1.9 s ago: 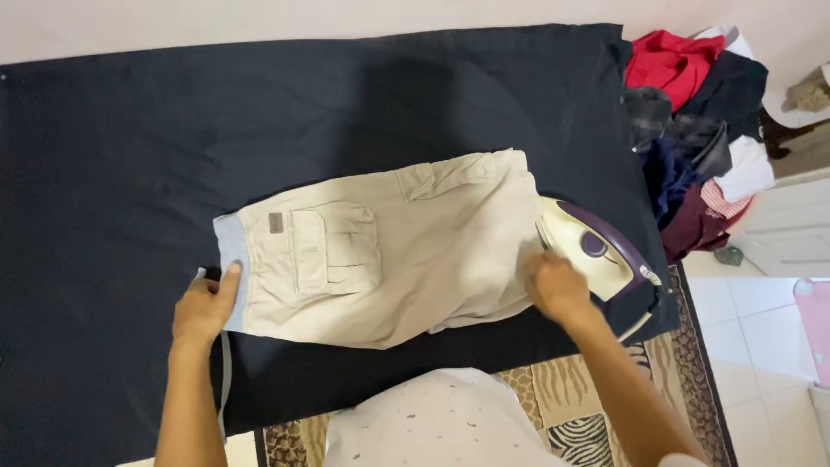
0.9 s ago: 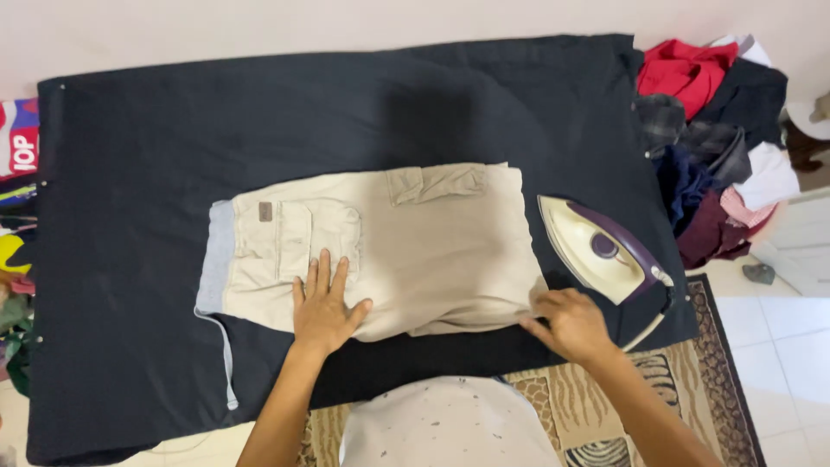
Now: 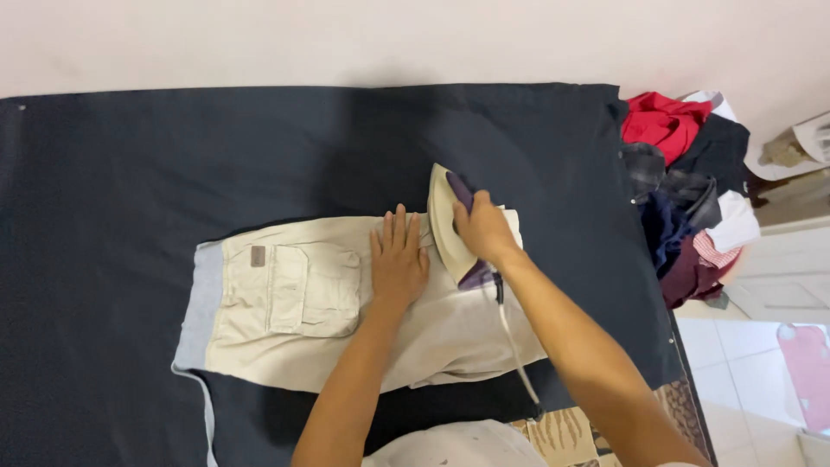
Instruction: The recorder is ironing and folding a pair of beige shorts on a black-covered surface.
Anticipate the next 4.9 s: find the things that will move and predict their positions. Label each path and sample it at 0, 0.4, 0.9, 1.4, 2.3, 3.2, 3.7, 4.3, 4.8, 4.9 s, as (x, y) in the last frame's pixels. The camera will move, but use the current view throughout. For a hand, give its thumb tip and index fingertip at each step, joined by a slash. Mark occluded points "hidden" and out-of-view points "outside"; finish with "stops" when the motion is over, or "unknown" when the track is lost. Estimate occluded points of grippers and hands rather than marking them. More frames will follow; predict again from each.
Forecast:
beige cargo shorts: (363, 301) (363, 301) (363, 301) (363, 301) (363, 301) (363, 301) (379, 318) (374, 305) (370, 305) (362, 310)
cream and purple iron: (459, 228) (495, 230) (513, 249) (499, 214) (289, 255) (205, 273) (152, 313) (167, 366) (252, 296) (265, 306)
left hand: (423, 249)/(415, 213) (426, 252)/(416, 215) (421, 252)/(410, 213) (353, 280)/(322, 242) (293, 387)/(245, 371) (200, 354)/(143, 347) (211, 379)/(172, 384) (206, 380)/(182, 362) (199, 382)/(173, 365) (185, 378)/(154, 364)
right hand: (457, 208)/(476, 207) (502, 215)/(519, 219) (515, 234)/(532, 235) (489, 197)/(510, 198) (296, 243)/(312, 214) (227, 263)/(244, 233) (171, 294)/(195, 260) (197, 338)/(212, 307) (262, 267)/(290, 248) (270, 259)/(291, 258)

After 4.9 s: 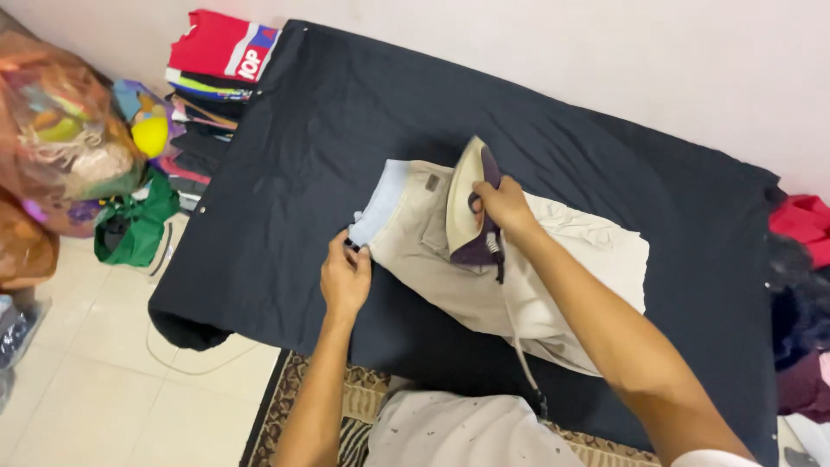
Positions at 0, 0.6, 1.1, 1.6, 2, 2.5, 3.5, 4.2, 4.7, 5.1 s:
cream and purple iron: (475, 205) (464, 219) (451, 236) (440, 209) (439, 191) (475, 278) (639, 294) outside (813, 303) (824, 305)
left hand: (367, 250)/(348, 231) (401, 229)/(392, 198) (390, 233)/(385, 208) (381, 227)/(382, 210) (373, 222)/(374, 208) (375, 228)/(380, 212) (481, 289)/(473, 251) (513, 314)/(508, 280) (523, 299)/(519, 294) (520, 285)/(511, 284)
right hand: (473, 182)/(483, 191) (460, 196)/(458, 208) (443, 217)/(449, 231) (431, 184)/(431, 202) (434, 164)/(430, 184) (462, 280)/(471, 271) (626, 297)/(635, 292) (806, 296)/(821, 295) (758, 321)/(765, 323) (631, 358)/(639, 338)

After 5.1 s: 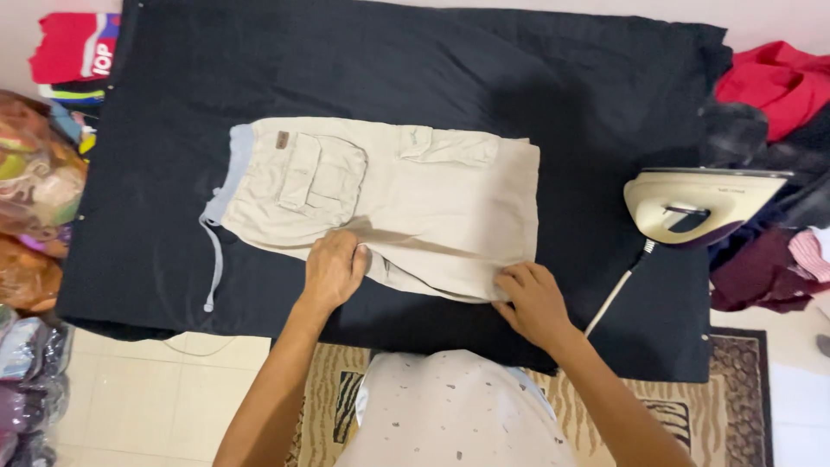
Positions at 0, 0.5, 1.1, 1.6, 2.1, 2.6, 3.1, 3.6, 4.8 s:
beige cargo shorts: (383, 208) (397, 209) (385, 211) (385, 208) (383, 209) (390, 216) (389, 229) (390, 242) (380, 219)
left hand: (362, 248)/(355, 248) (377, 292)/(377, 268) (401, 273)/(396, 268) (395, 281)/(392, 277) (424, 296)/(427, 281) (430, 308)/(422, 300) (411, 282)/(382, 241) (374, 152)/(367, 123) (468, 193)/(465, 150)
right hand: (500, 302)/(503, 280) (527, 318)/(519, 301) (506, 291)/(508, 282) (523, 278)/(518, 266) (520, 303)/(518, 278) (507, 302)/(512, 294) (524, 205)/(533, 178) (528, 165)/(528, 168) (516, 310)/(503, 281)

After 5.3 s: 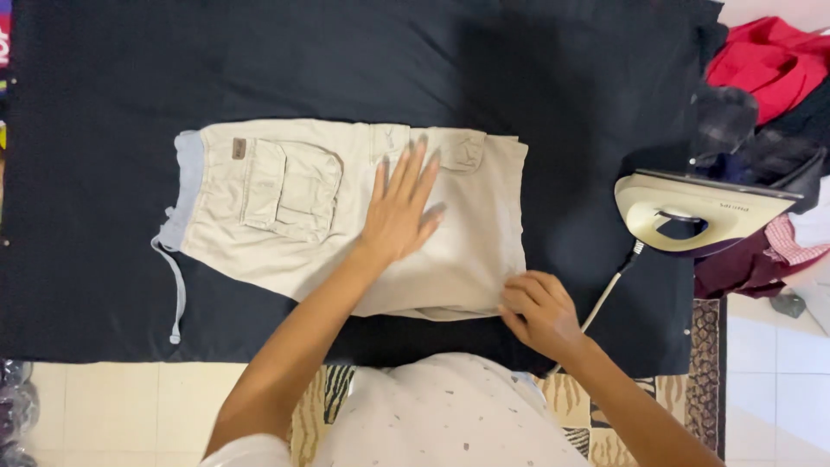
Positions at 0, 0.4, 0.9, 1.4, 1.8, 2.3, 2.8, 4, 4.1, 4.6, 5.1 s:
beige cargo shorts: (355, 218) (371, 230) (359, 228) (354, 228) (358, 238) (335, 240) stops
cream and purple iron: (695, 211) (695, 211) (695, 211) (695, 211) (695, 211) (619, 220) (341, 280) (405, 283) (412, 271) (455, 279) (502, 261)
left hand: (443, 217)/(433, 163) (193, 269)/(180, 279) (182, 244)/(180, 258) (377, 324)/(375, 312) (400, 330)/(389, 319) (404, 323)/(389, 274) (296, 249)/(275, 217) (306, 250)/(282, 216) stops
right hand: (501, 310)/(506, 298) (509, 331)/(503, 309) (506, 324)/(500, 314) (505, 330)/(493, 316) (592, 290)/(634, 284) (624, 226)/(621, 236) (335, 247)/(347, 264) (408, 269)/(422, 280) (415, 251)/(429, 265) (462, 260)/(474, 271) (507, 246)/(513, 261)

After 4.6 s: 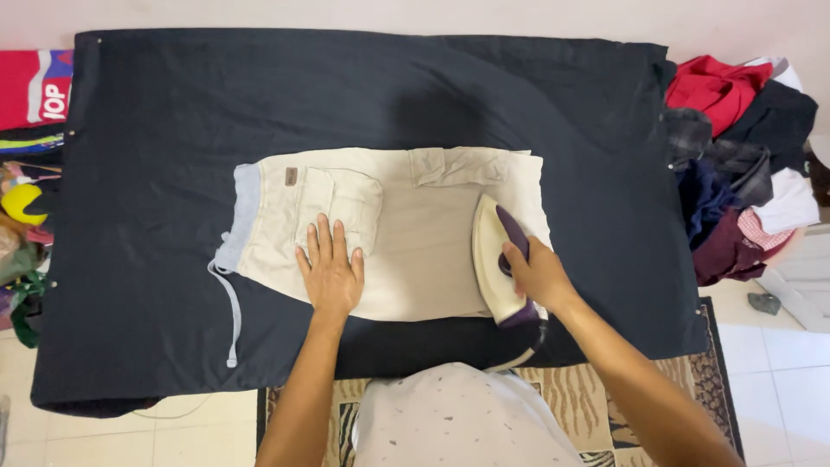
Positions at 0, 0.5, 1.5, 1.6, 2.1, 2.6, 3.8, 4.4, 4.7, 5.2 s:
beige cargo shorts: (394, 233) (394, 233) (394, 233) (394, 233) (394, 233) (394, 233) (382, 252) (380, 245) (383, 235) (388, 239)
cream and purple iron: (504, 261) (544, 240) (485, 186) (469, 146) (413, 111) (328, 149) (286, 248) (313, 297) (364, 315) (319, 305)
left hand: (358, 253)/(337, 224) (360, 253)/(338, 224) (355, 256)/(334, 227) (354, 256)/(331, 227) (320, 228)/(291, 201) (309, 210)/(268, 185) (260, 294)/(258, 298) (253, 287)/(261, 292) (253, 280)/(260, 287) (220, 257)/(200, 259)
right hand: (508, 244)/(516, 256) (545, 228)/(549, 244) (484, 159)/(499, 159) (464, 142)/(483, 139) (429, 115)/(442, 108) (346, 161)/(355, 146) (298, 232)/(304, 209) (318, 290)/(330, 270) (369, 308)/(378, 291) (328, 292)/(338, 273)

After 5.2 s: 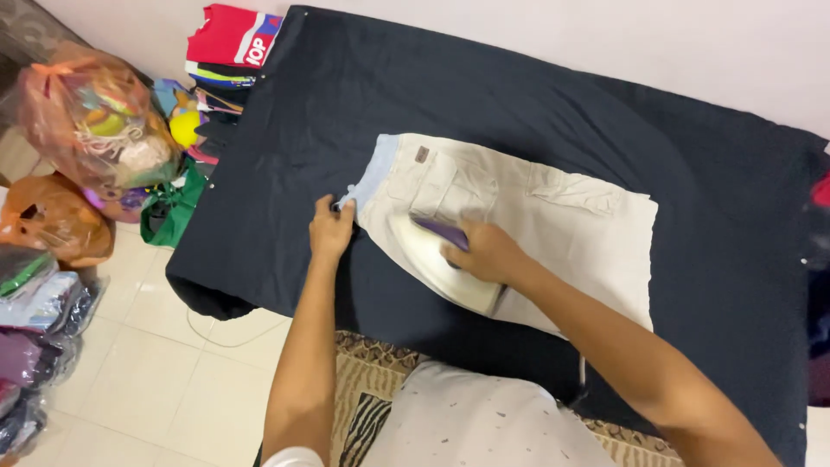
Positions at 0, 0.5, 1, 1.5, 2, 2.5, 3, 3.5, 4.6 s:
cream and purple iron: (444, 259) (407, 243) (405, 189) (414, 179) (406, 208) (403, 193) (436, 253) (561, 297) (721, 319)
left hand: (349, 203)/(331, 200) (354, 204)/(347, 206) (349, 210)/(346, 204) (347, 208)/(347, 208) (347, 211)/(344, 213) (349, 208)/(342, 215) (357, 202)/(347, 209) (353, 193)/(343, 200) (505, 219)/(495, 188)
right hand: (443, 256)/(453, 246) (405, 228)/(419, 220) (393, 181)/(411, 169) (403, 169)/(419, 155) (402, 194)/(409, 178) (403, 190)/(407, 173) (438, 250)/(443, 235) (576, 301)/(580, 285) (743, 298)/(771, 314)

